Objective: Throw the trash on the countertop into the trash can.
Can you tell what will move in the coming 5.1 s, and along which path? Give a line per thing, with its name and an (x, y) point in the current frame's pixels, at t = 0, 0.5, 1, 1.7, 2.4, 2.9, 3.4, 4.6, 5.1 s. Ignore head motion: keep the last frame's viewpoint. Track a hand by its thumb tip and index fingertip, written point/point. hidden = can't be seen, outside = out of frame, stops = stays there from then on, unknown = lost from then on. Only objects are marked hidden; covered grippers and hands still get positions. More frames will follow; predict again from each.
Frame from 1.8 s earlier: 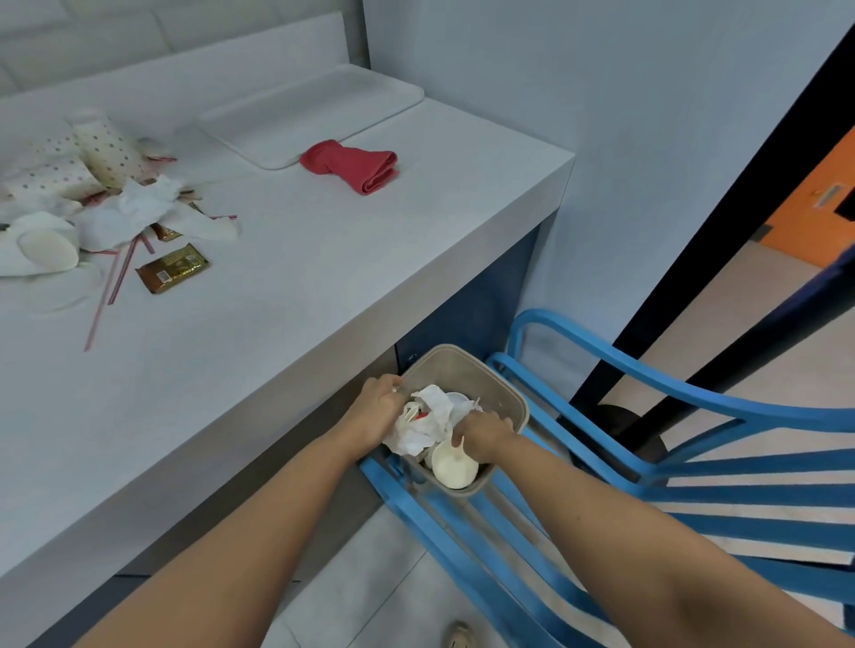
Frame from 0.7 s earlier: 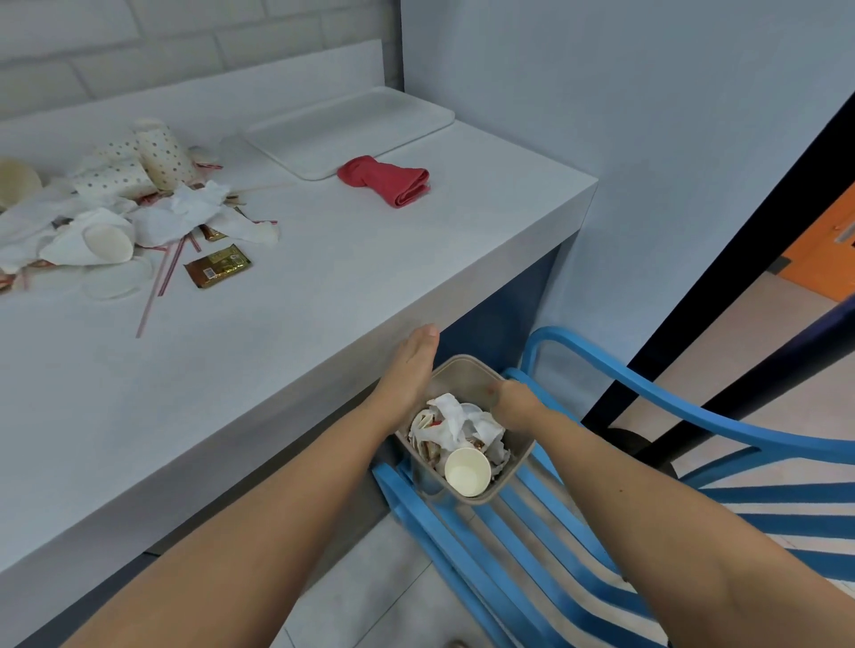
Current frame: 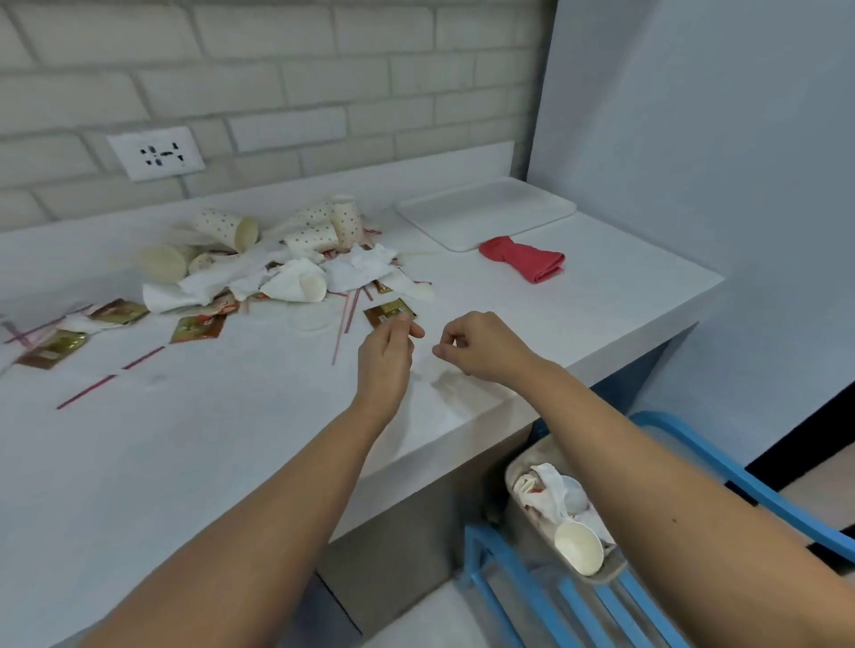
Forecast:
small crumpled white tissue: hidden outside outside hidden hidden hidden hidden (434, 310) (594, 438)
gold sachet: (53, 349) (53, 349) (53, 349) (53, 349) (59, 342) (63, 337) (38, 335) (440, 293) (600, 424)
red straw and white plastic utensil: (85, 391) (85, 391) (85, 391) (77, 368) (8, 338) (50, 289) (49, 320) (492, 253) (648, 401)
crumpled white tissue: (80, 323) (80, 323) (80, 323) (80, 323) (80, 323) (82, 327) (69, 341) (477, 325) (638, 459)
left hand: (400, 314)/(423, 337) (133, 343)/(158, 353) outside outside (64, 350)/(68, 341) (44, 350)/(47, 349) (27, 342)/(28, 351) (448, 299)/(442, 300) (605, 434)/(598, 436)
right hand: (433, 346)/(444, 358) (200, 351)/(206, 360) (119, 373)/(109, 358) (113, 367)/(112, 367) outside/(59, 343) (48, 307)/(92, 295) (94, 339)/(82, 339) (477, 306)/(490, 301) (624, 435)/(646, 441)

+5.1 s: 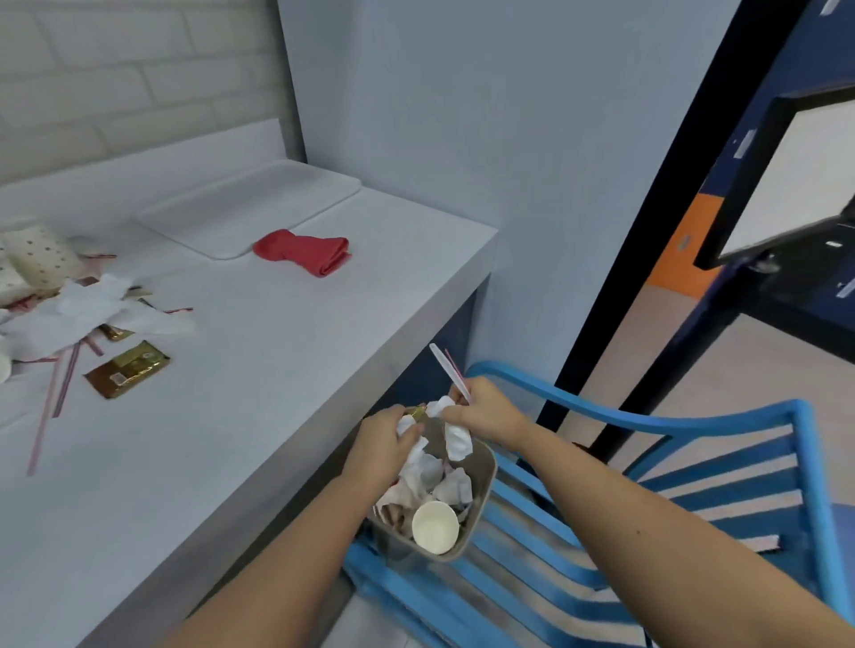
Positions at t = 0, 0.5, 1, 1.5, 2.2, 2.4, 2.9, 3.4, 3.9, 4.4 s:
small crumpled white tissue: (409, 430) (411, 471) (400, 502) (400, 502) hidden hidden hidden hidden hidden hidden
gold sachet: (415, 410) (411, 446) (407, 477) stops
red straw and white plastic utensil: (450, 373) (433, 406) (453, 485) stops
crumpled white tissue: (454, 433) (443, 469) (442, 488) (442, 488) hidden hidden hidden hidden hidden hidden
left hand: (421, 420)/(417, 423) (412, 449)/(404, 440) (394, 437)/(396, 409) (384, 361)/(387, 354) outside outside outside outside outside outside
right hand: (438, 415)/(455, 415) (429, 424)/(433, 425) (427, 443)/(427, 446) (388, 406)/(397, 407) (10, 389)/(23, 385) outside outside outside outside outside

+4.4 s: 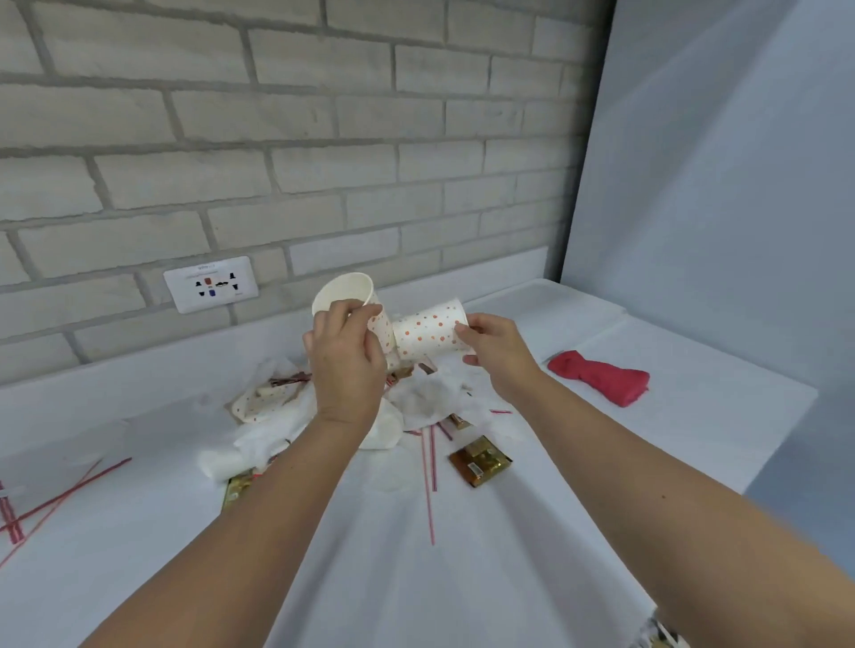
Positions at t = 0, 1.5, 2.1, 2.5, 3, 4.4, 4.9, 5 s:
polka-dot paper cup: (350, 303) outside outside outside stops
polka-dot paper cup: (430, 329) outside outside outside stops
white paper napkin: (432, 397) (432, 397) (432, 397) (432, 397) (432, 397) (426, 398) (473, 343) (491, 371)
pair of red straws: (430, 473) (430, 473) (430, 473) (430, 473) (430, 473) hidden (432, 424) (428, 414)
left hand: (360, 330)/(375, 310) outside (831, 602)/(836, 591) (807, 592)/(811, 577) (688, 507)/(692, 490) (429, 449)/(420, 439) (423, 448)/(417, 439) (423, 441)/(418, 432)
right hand: (458, 327)/(449, 329) outside/(838, 534) outside outside (694, 613)/(737, 638) (442, 410)/(436, 395) (498, 346)/(474, 341) (499, 357)/(501, 370)

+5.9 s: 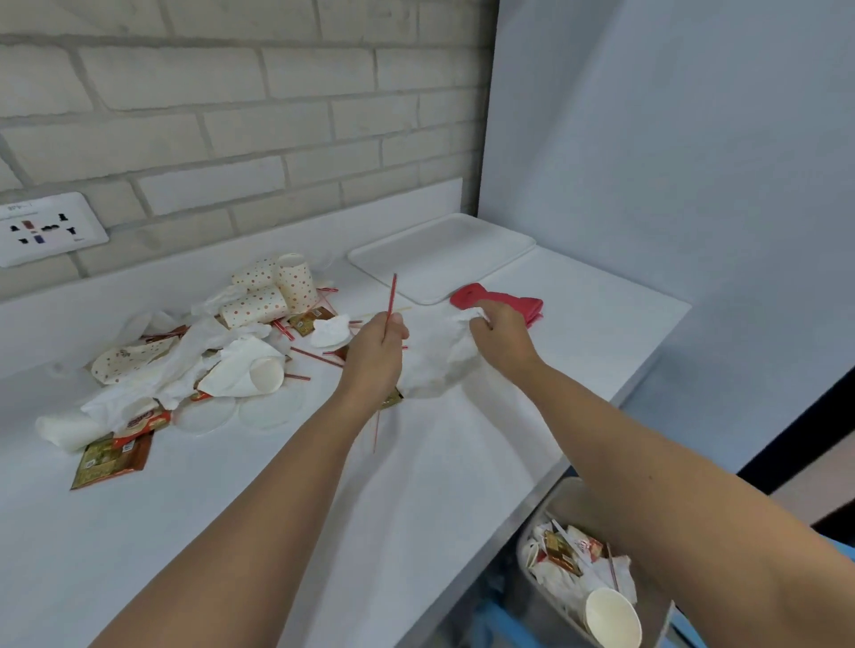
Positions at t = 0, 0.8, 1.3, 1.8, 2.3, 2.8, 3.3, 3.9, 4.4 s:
white paper napkin: (438, 347) (659, 460) (624, 541) (595, 564) stops
pair of red straws: (389, 314) (606, 451) (575, 517) (548, 576) stops
gold sachet: (393, 398) (393, 398) (393, 398) (393, 398) (393, 398) (393, 398) (367, 395) (466, 364) (655, 426)
gold sachet: (356, 356) (356, 356) (356, 356) (356, 356) (356, 356) (356, 356) (367, 346) (415, 333) (621, 442)
left hand: (394, 309)/(410, 334) (643, 469)/(644, 482) (581, 542)/(569, 509) (589, 518)/(583, 490) (555, 433)/(562, 438) (371, 370)/(377, 368) (371, 353)/(340, 338) (404, 323)/(402, 327) (619, 437)/(615, 432)
right hand: (486, 322)/(479, 334) (703, 421)/(677, 428) (658, 504)/(648, 508) (623, 520)/(609, 505) (565, 417)/(551, 420) (398, 399)/(421, 403) (356, 396)/(376, 384) (457, 366)/(461, 363) (650, 419)/(665, 437)

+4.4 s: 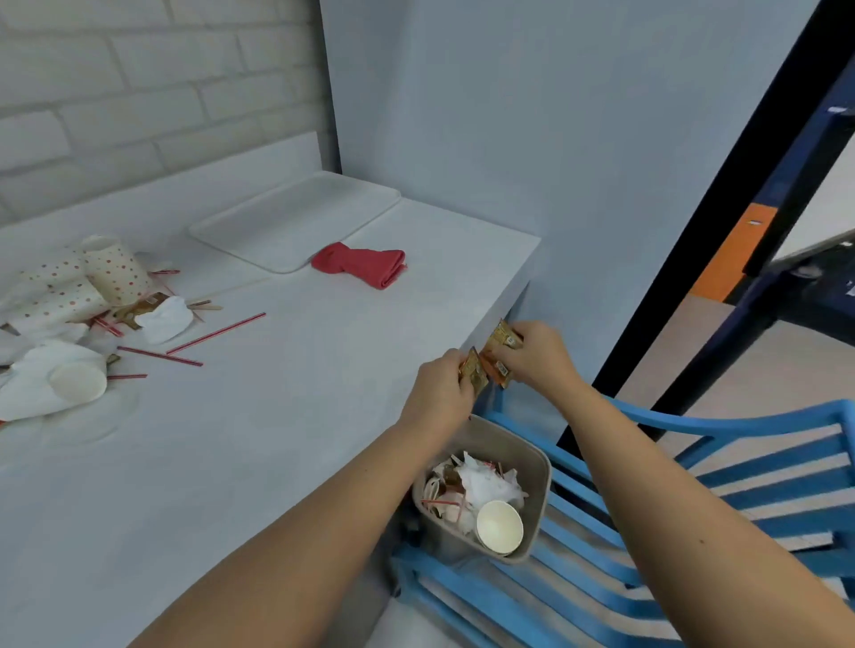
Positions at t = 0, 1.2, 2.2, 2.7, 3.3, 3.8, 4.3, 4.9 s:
left hand: (468, 368)/(467, 364) (317, 383)/(319, 362) outside outside outside outside outside outside
right hand: (496, 346)/(506, 359) (343, 374)/(343, 384) outside outside outside outside outside outside

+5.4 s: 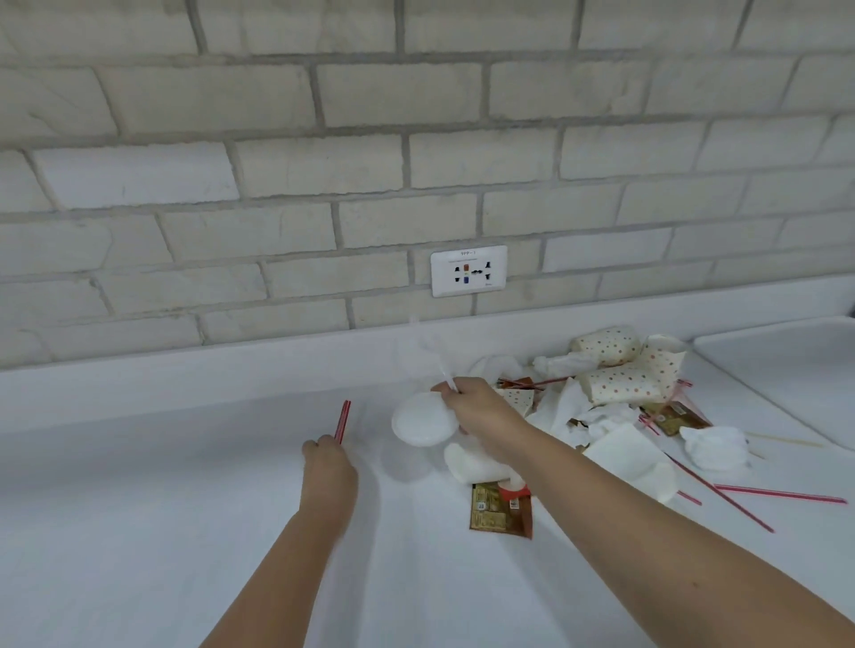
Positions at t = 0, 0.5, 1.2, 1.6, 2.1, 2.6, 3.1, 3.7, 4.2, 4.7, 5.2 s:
bunch of red straws: (342, 424) (627, 418) outside outside outside outside outside hidden hidden hidden hidden
white plastic fork: (434, 354) (778, 392) outside outside outside hidden hidden hidden hidden hidden hidden
round white plastic lid: (423, 418) (744, 483) outside outside outside outside hidden hidden hidden hidden hidden
polka-dot paper cup: (621, 383) (621, 383) (621, 383) (621, 383) (621, 383) (621, 383) (621, 383) (621, 383) (628, 380) (628, 376) (680, 367)
polka-dot paper cup: (661, 370) (661, 370) (661, 370) (661, 370) (661, 370) (661, 370) (661, 370) (661, 370) (661, 372) (655, 379) (751, 380)
left hand: (329, 462)/(341, 453) (630, 446)/(668, 463) outside outside outside outside (854, 561)/(848, 595) (637, 403)/(619, 392) (642, 383)/(615, 346) (641, 395)/(625, 356) (704, 391)/(685, 332)
right hand: (446, 385)/(430, 394) (795, 455)/(741, 454) outside outside outside outside outside (747, 456)/(745, 454) (675, 357)/(669, 311) (661, 371)/(649, 342) (786, 376)/(777, 330)

